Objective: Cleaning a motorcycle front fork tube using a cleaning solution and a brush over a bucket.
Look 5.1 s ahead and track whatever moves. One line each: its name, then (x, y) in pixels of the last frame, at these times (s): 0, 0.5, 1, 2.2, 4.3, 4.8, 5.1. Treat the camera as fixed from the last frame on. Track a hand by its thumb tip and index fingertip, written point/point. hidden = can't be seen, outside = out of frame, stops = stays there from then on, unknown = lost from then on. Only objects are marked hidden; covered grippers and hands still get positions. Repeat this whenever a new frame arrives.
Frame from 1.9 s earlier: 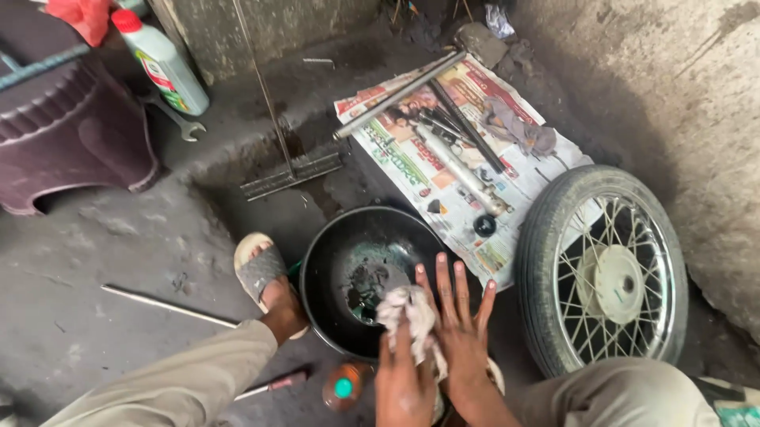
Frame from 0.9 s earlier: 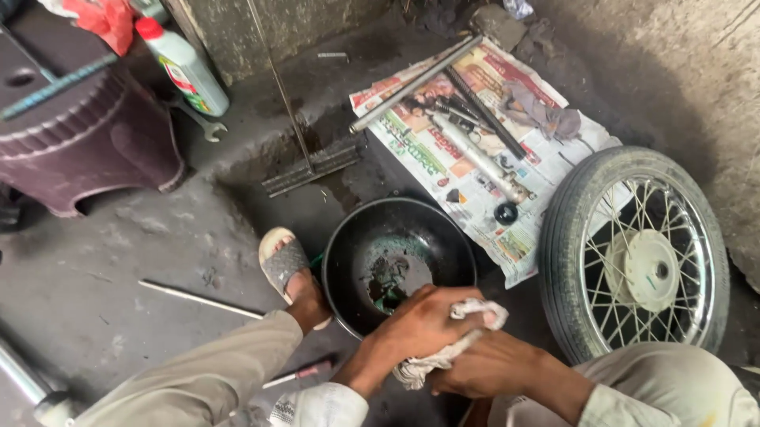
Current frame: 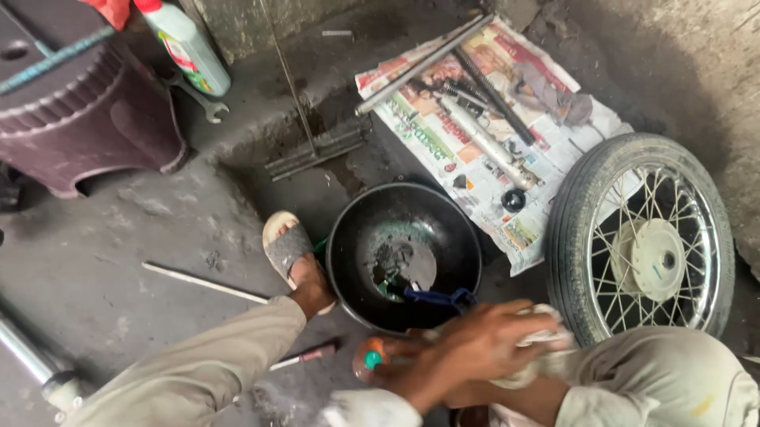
stained white rag: (537, 343) (461, 278) (447, 299) hidden hidden (411, 350) (411, 350)
silver outer fork tube: (486, 144) (486, 144) (486, 144) (469, 113) (437, 272) (426, 256) (428, 232)
left hand: (546, 347)/(551, 324) (470, 256)/(467, 234) (444, 270)/(428, 249) unknown
right hand: (443, 394)/(440, 387) (555, 230)/(484, 209) (489, 287)/(481, 280) (496, 169)/(508, 153) (496, 328)/(485, 282) (468, 289)/(467, 263) (450, 258)/(459, 238)

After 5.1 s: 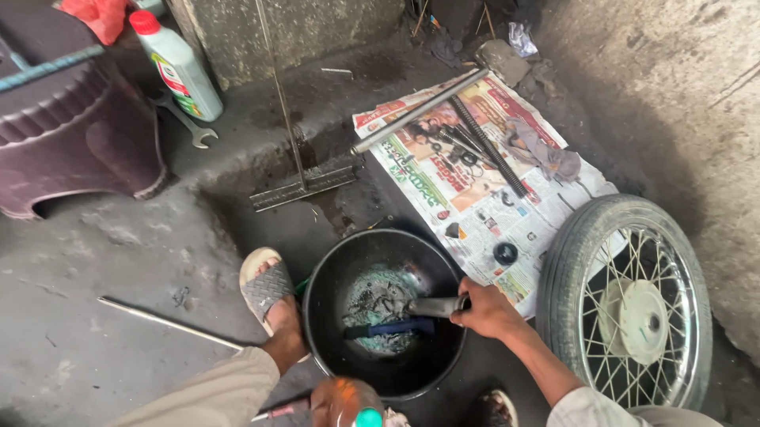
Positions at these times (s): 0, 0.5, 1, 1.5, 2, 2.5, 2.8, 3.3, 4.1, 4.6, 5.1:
silver outer fork tube: (437, 307) (449, 294) (450, 287) (434, 300) (432, 300) (432, 300) (439, 291) (440, 286) stops
clear plastic bottle with teal cap and orange liquid: hidden (278, 218) (389, 174) (423, 162) (453, 156) (432, 159) (421, 157) (414, 162) (409, 160) stops
right hand: (454, 318)/(464, 296) (451, 301)/(458, 271) (447, 299)/(451, 269) (437, 293)/(438, 266) (435, 289)/(438, 284) (434, 288)/(445, 266) (447, 276)/(445, 267) (462, 278)/(454, 266) (464, 271)/(458, 258) (462, 272)/(465, 273) (462, 273)/(462, 255)

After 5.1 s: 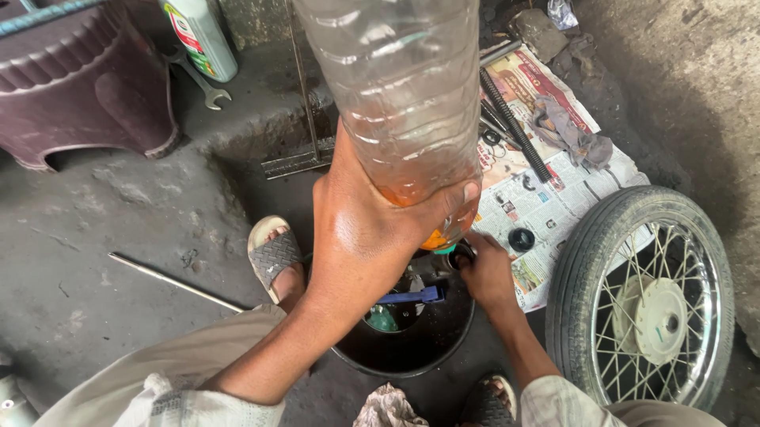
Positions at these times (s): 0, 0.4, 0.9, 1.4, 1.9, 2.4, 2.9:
clear plastic bottle with teal cap and orange liquid: (404, 107) (408, 109) (404, 111) (404, 111) (417, 114) (399, 120) (422, 122)
left hand: (469, 186)/(407, 111) (469, 188)/(406, 113) (468, 188)/(400, 112) (467, 190)/(401, 115) (470, 193)/(410, 121) (455, 178)/(392, 107) (445, 184)/(391, 117)
right hand: (459, 253)/(461, 234) (456, 257)/(450, 241) (457, 255)/(455, 251) (456, 251)/(456, 246) (455, 254)/(445, 242) (471, 262)/(459, 245) (469, 293)/(477, 265)

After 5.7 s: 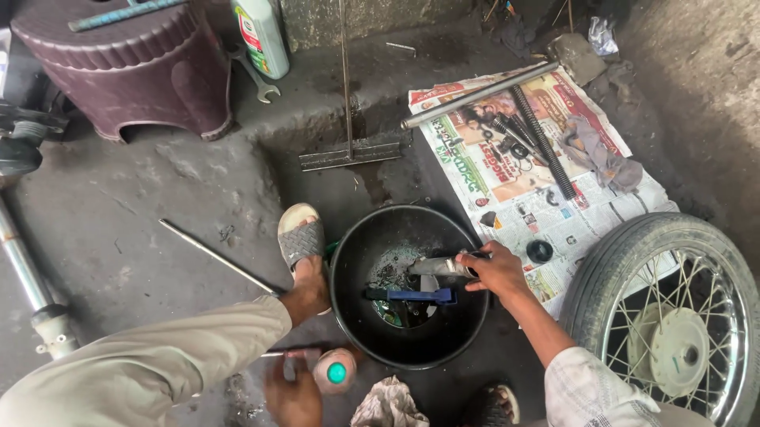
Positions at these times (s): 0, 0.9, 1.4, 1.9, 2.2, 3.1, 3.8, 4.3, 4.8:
silver outer fork tube: (445, 266) (455, 256) (450, 260) (460, 268) (468, 269) stops
blue chain-cleaning brush: (410, 295) (426, 303) (395, 307) (381, 299) (411, 291) (413, 265) (403, 270) stops
right hand: (459, 257)/(479, 255) (464, 247)/(481, 250) (467, 256)/(477, 249) (494, 286)/(494, 259) (503, 284)/(509, 263) (502, 271)/(507, 256) (496, 275)/(502, 265) stops

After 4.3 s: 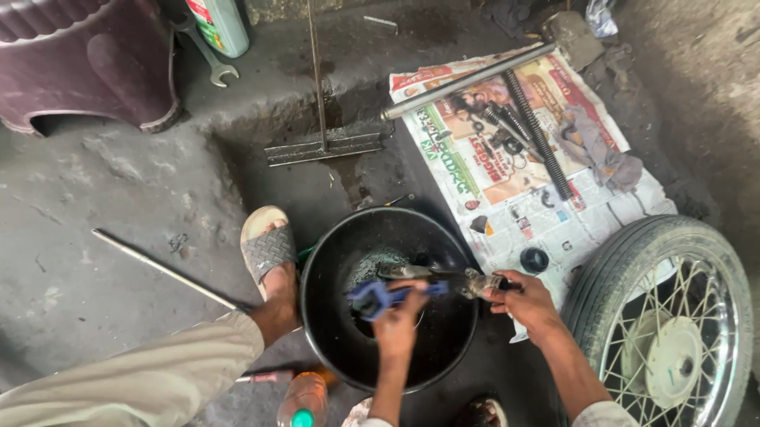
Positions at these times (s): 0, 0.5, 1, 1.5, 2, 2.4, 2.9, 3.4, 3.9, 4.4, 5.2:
silver outer fork tube: (451, 280) (454, 281) (445, 278) (449, 276) (458, 271) (448, 268) (447, 271) (454, 274) (451, 273) (454, 289) (466, 290)
blue chain-cleaning brush: (392, 295) (389, 292) (400, 314) (391, 345) (389, 295) (419, 320) (427, 317) (386, 294) (358, 327) (368, 343) (423, 288)
left hand: (422, 286)/(419, 284) (420, 286)/(417, 284) (429, 304)/(426, 301) (398, 338)/(398, 331) (425, 280)/(421, 276) (452, 301)/(448, 295) (452, 303)/(449, 297) (411, 281)/(410, 280) (382, 318)/(379, 316) (390, 338)/(388, 330) (449, 283)/(441, 285)
right hand: (487, 291)/(491, 276) (487, 297)/(490, 276) (485, 295)/(489, 274) (487, 280)/(494, 269) (486, 282)/(492, 265) (487, 275)/(502, 264) (488, 278)/(500, 266) (501, 272)/(504, 275) (499, 268)/(506, 282) (492, 295)/(496, 276) (489, 305)/(495, 278)

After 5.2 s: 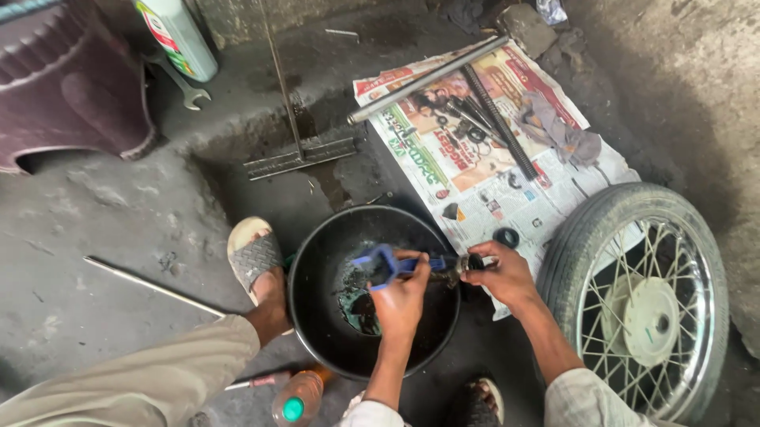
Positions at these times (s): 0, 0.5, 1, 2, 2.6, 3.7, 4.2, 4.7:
silver outer fork tube: (444, 268) (448, 264) (429, 269) (432, 272) (434, 273) (437, 282) (429, 277) (428, 274)
blue chain-cleaning brush: (398, 266) (394, 271) (361, 323) (398, 298) (363, 321) (367, 303) (355, 306) (348, 318)
left hand: (421, 259)/(414, 261) (418, 260)/(413, 261) (376, 310)/(372, 307) (430, 279)/(423, 279) (378, 311)/(373, 311) (396, 291)/(393, 288) (364, 295)/(368, 288) (367, 304)/(362, 303)
right hand: (465, 279)/(470, 254) (465, 273)/(472, 250) (468, 274)/(475, 254) (466, 279)/(477, 260) (475, 280)/(477, 262) (492, 300)/(488, 268) (477, 291)/(467, 263) (474, 290)/(476, 255)

